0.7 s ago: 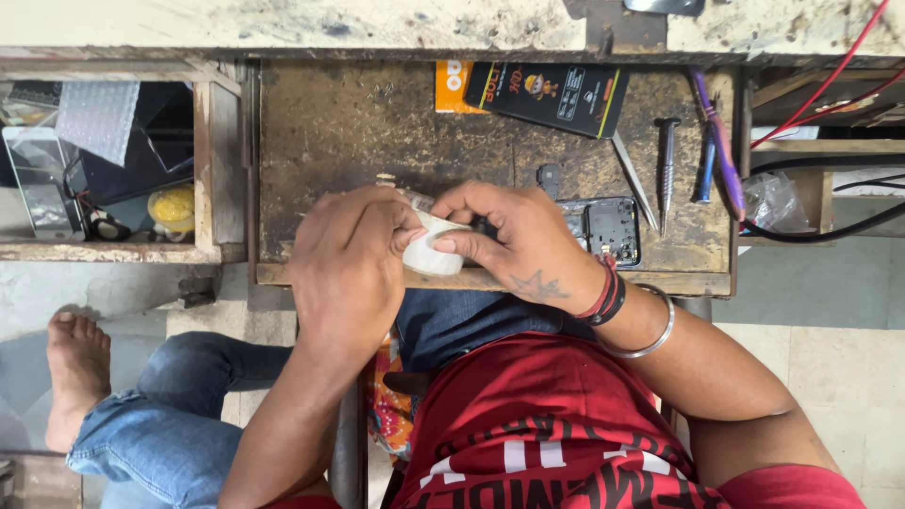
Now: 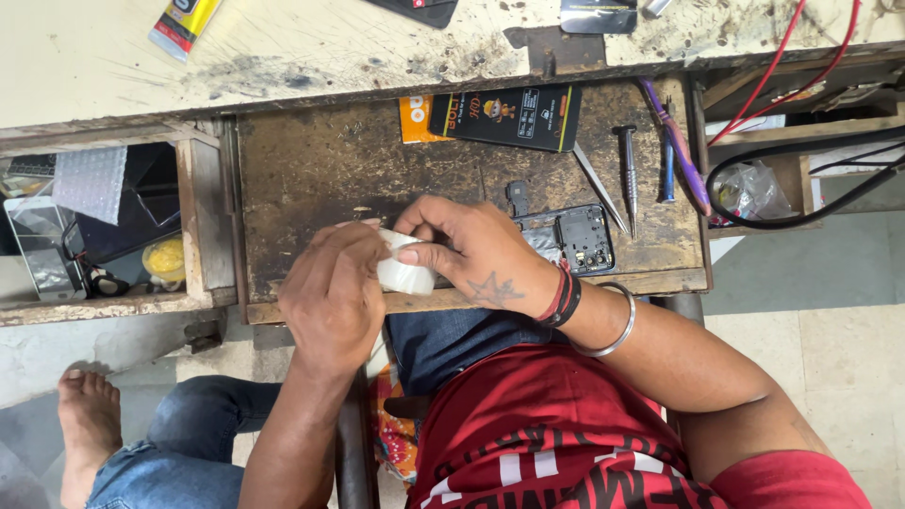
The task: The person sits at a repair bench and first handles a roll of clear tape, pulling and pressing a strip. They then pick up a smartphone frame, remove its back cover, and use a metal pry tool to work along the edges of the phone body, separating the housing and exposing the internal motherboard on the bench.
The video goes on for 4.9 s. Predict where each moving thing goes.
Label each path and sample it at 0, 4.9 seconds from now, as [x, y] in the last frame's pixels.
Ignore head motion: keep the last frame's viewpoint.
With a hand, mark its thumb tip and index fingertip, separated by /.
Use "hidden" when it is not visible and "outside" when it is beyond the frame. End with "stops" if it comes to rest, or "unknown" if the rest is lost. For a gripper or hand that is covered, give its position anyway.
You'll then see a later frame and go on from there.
roll of clear tape: [404, 264] [484, 355]
left hand: [366, 249]/[370, 245] [441, 330]/[445, 351]

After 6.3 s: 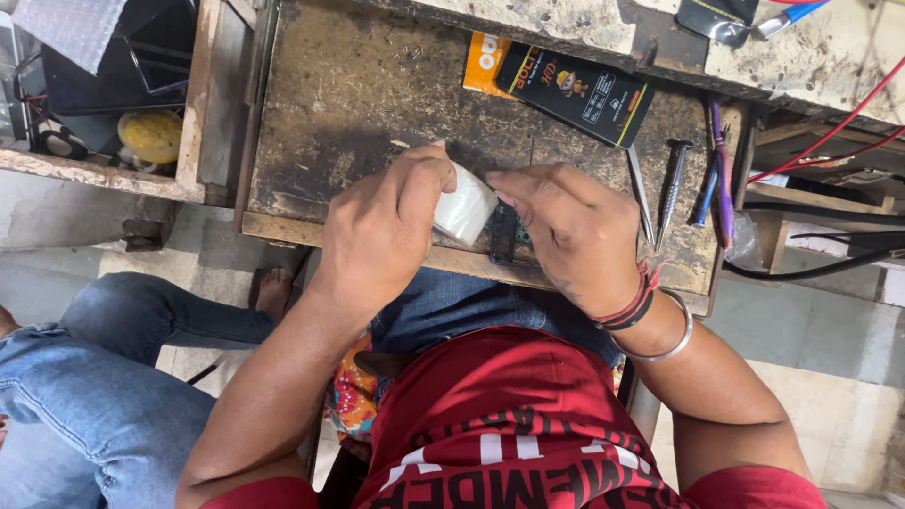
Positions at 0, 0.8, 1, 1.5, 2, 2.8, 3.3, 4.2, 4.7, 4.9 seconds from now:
roll of clear tape: [464, 206] [458, 210] [457, 214] [462, 213] [469, 204] [466, 213] [508, 205] [557, 203] [580, 210] [584, 214]
small razor blade: hidden hidden hidden hidden hidden hidden [543, 183] [573, 175] [581, 180] [579, 186]
left hand: [430, 187]/[438, 177] [435, 193]/[440, 181] [438, 196]/[442, 184] [447, 189]/[450, 177] [451, 181]/[450, 171] [452, 195]/[449, 188] [471, 184]/[477, 175] [530, 201]/[523, 152] [548, 190]/[537, 179] [561, 194]/[550, 163]
right hand: [518, 199]/[497, 176] [494, 223]/[467, 191] [490, 223]/[464, 192] [492, 220]/[466, 182] [499, 216]/[476, 175] [515, 224]/[490, 186] [550, 182]/[561, 172] [595, 187]/[596, 170] [607, 193]/[607, 169] [608, 199]/[611, 178]

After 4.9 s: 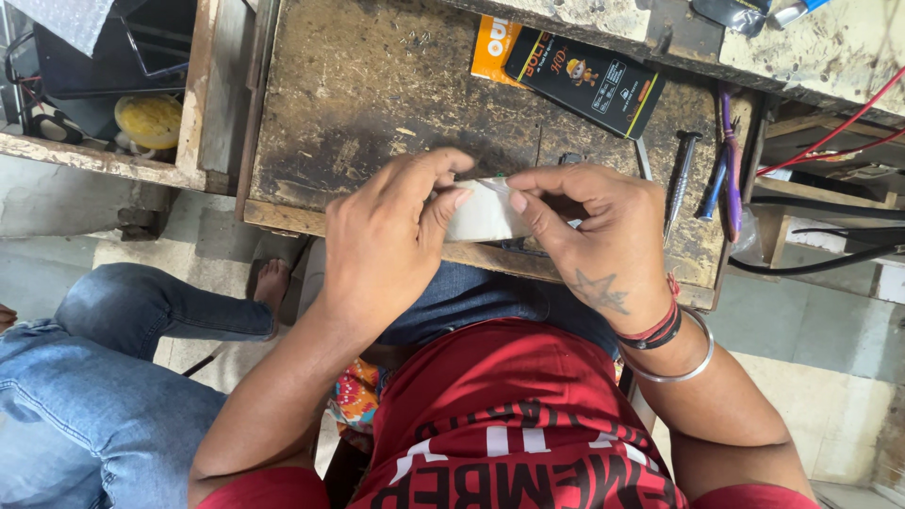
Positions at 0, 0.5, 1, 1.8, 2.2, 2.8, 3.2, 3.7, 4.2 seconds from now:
roll of clear tape: [484, 211] [491, 213] [488, 217] [472, 227] stops
small razor blade: [492, 185] [497, 199] [493, 202] [487, 211] [481, 212] [469, 219] [451, 225] [568, 116] outside
left hand: [469, 192]/[458, 165] [472, 196]/[465, 185] [473, 194]/[462, 186] [475, 201]/[466, 192] [471, 196]/[459, 189] [462, 200]/[451, 194] [452, 191]/[439, 185] [431, 184]/[412, 176] [431, 199]/[413, 195]
right hand: [518, 198]/[519, 178] [521, 208]/[523, 190] [513, 212]/[514, 195] [504, 221]/[503, 207] [499, 224]/[498, 205] [491, 240]/[485, 219] [478, 242]/[473, 224] [598, 129]/[599, 123] outside

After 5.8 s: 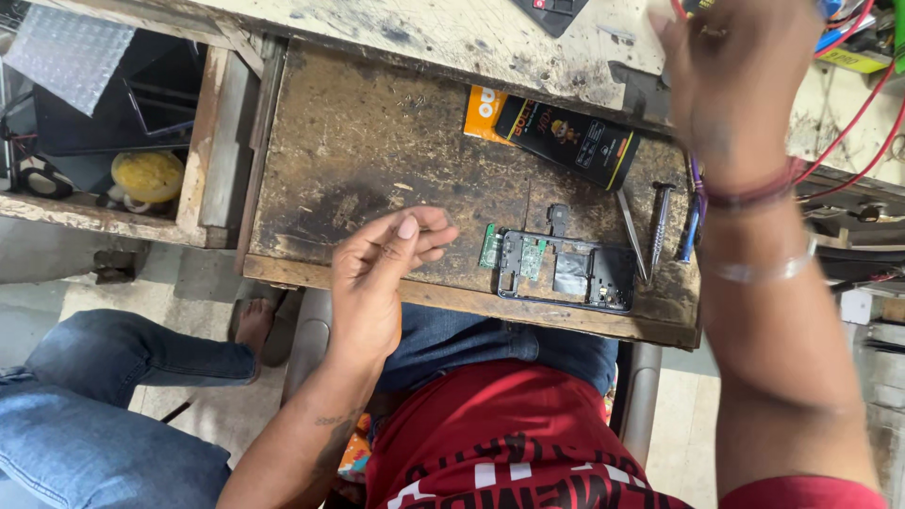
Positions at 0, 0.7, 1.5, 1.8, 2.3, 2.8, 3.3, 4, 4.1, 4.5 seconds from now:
left hand: [409, 225]/[433, 214] [475, 265]/[500, 261] [507, 266]/[504, 216] [515, 261]/[512, 224] [516, 253]/[513, 221] [534, 223]/[535, 179] [558, 215]/[570, 163] [538, 249]/[535, 238] [539, 251]/[535, 238] [536, 242]/[527, 233]
right hand: [641, 68]/[655, 54] [510, 279]/[512, 271] [625, 261]/[637, 260] [643, 263]/[652, 264] [652, 262]/[657, 261] [650, 260]/[655, 260] [651, 257]/[655, 259] [649, 260]/[654, 258] stops

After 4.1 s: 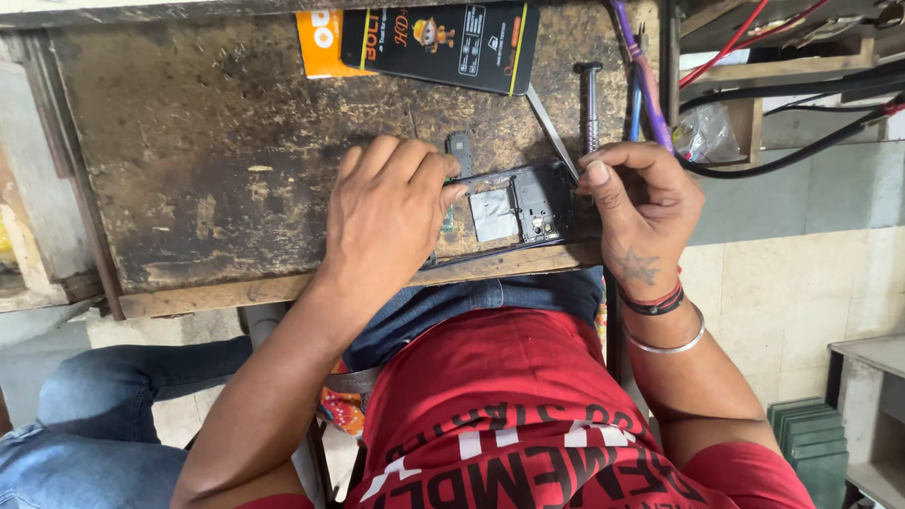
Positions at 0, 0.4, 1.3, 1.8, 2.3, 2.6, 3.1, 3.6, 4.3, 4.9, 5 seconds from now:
dark smartphone frame: [498, 211] [492, 206] [474, 147] [446, 144] [434, 150] [430, 153] [433, 156] [441, 156] [455, 123] [407, 218] [399, 218]
left hand: [460, 191]/[450, 176] [453, 181]/[439, 174] [395, 139]/[409, 130] [373, 142]/[389, 132] [364, 150]/[381, 138] [363, 153]/[377, 141] [364, 157]/[378, 143] [374, 155]/[387, 143] [355, 188]/[361, 145] [349, 201]/[347, 158] [331, 206]/[326, 161]
right hand: [594, 164]/[600, 159] [591, 164]/[596, 162] [511, 227]/[504, 223] [479, 207]/[470, 201] [458, 207]/[452, 203] [451, 208]/[449, 205] [448, 207]/[451, 199] [462, 202]/[477, 175] [481, 197]/[474, 179] [472, 206]/[471, 183] [494, 184]/[501, 159]

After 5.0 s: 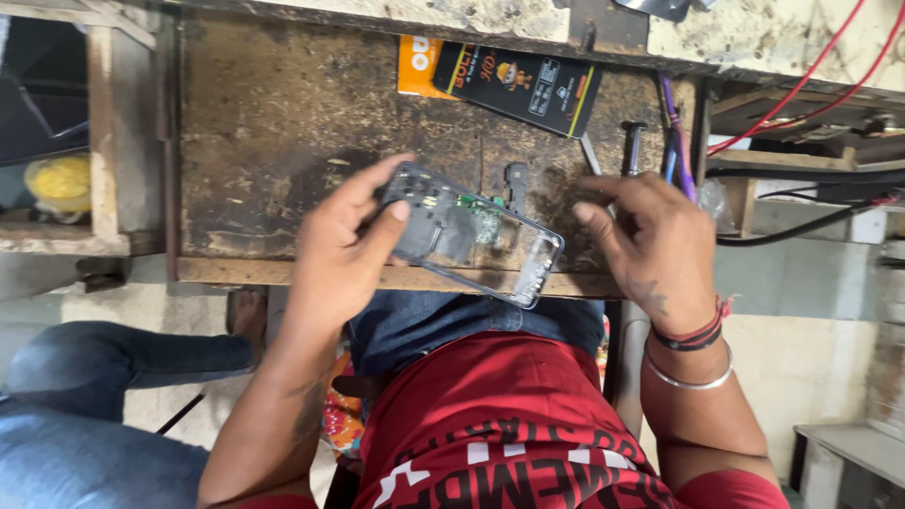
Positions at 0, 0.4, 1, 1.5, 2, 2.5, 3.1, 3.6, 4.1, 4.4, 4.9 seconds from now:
dark smartphone frame: [471, 233] [438, 203] [424, 217] [372, 252] [371, 256] [369, 259] [371, 258] [374, 261] [388, 229] [418, 229] [427, 228]
metal tweezers (pry tool): [591, 158] [584, 176] [663, 160] [460, 89] [394, 71] [385, 74] [391, 80] [389, 88] [496, 148] [506, 191] [496, 189]
left hand: [404, 209]/[404, 163] [370, 192]/[365, 145] [350, 205]/[343, 157] [311, 217]/[315, 172] [317, 220]/[321, 175] [314, 222]/[318, 178] [315, 223]/[320, 180] [316, 225]/[321, 182] [327, 216]/[321, 174] [360, 216]/[349, 173] [367, 214]/[354, 173]
right hand: [576, 214]/[587, 191] [605, 209]/[619, 198] [634, 215]/[644, 195] [405, 131]/[408, 116] [352, 113]/[359, 97] [346, 117]/[353, 104] [351, 121]/[359, 108] [349, 127]/[357, 115] [437, 173]/[447, 158] [454, 202]/[463, 189] [446, 197]/[454, 185]

